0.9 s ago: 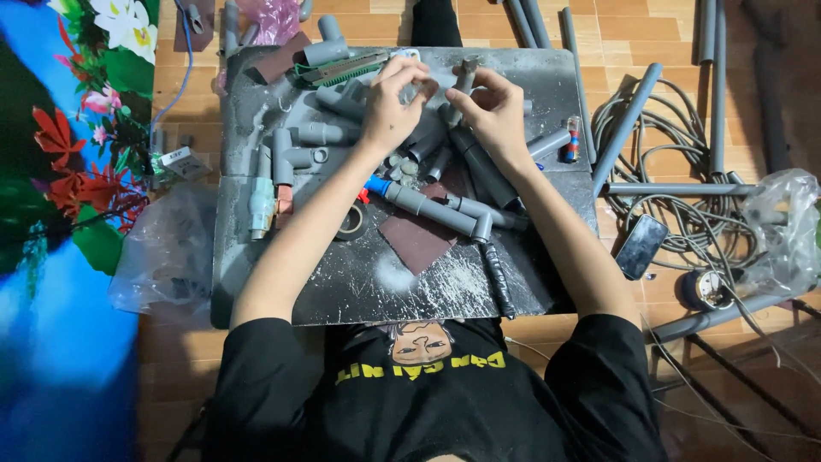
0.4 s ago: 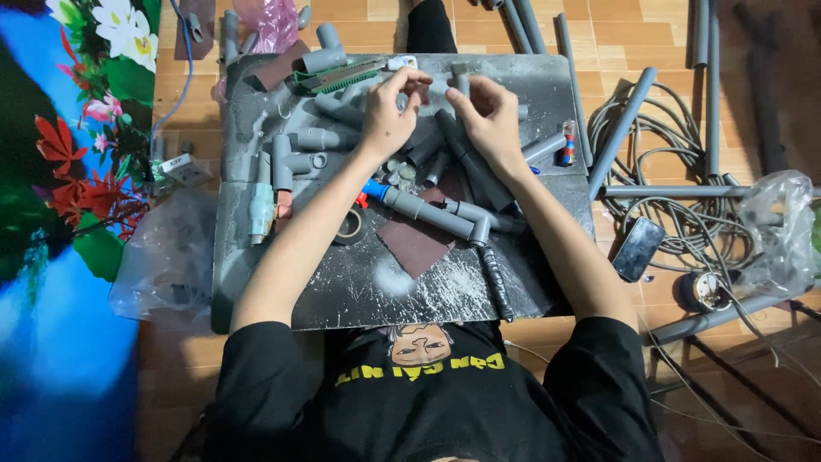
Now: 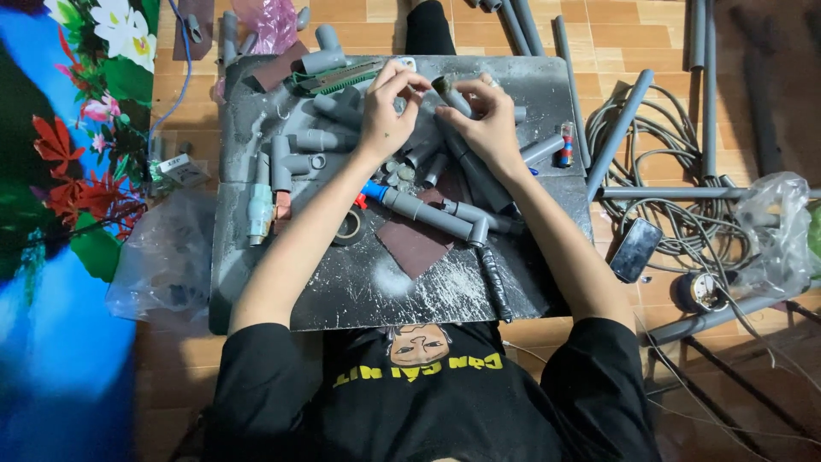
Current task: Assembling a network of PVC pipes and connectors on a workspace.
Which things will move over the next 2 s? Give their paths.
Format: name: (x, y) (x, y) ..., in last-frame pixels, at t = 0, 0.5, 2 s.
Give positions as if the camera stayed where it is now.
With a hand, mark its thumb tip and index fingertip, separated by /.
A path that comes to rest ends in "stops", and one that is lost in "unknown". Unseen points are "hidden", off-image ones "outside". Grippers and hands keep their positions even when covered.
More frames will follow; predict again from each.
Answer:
short gray PVC pipe with brownish end: (453, 96) (450, 99) (410, 79)
left hand: (420, 95)/(429, 90) (415, 88)/(424, 81) (376, 62)/(372, 60)

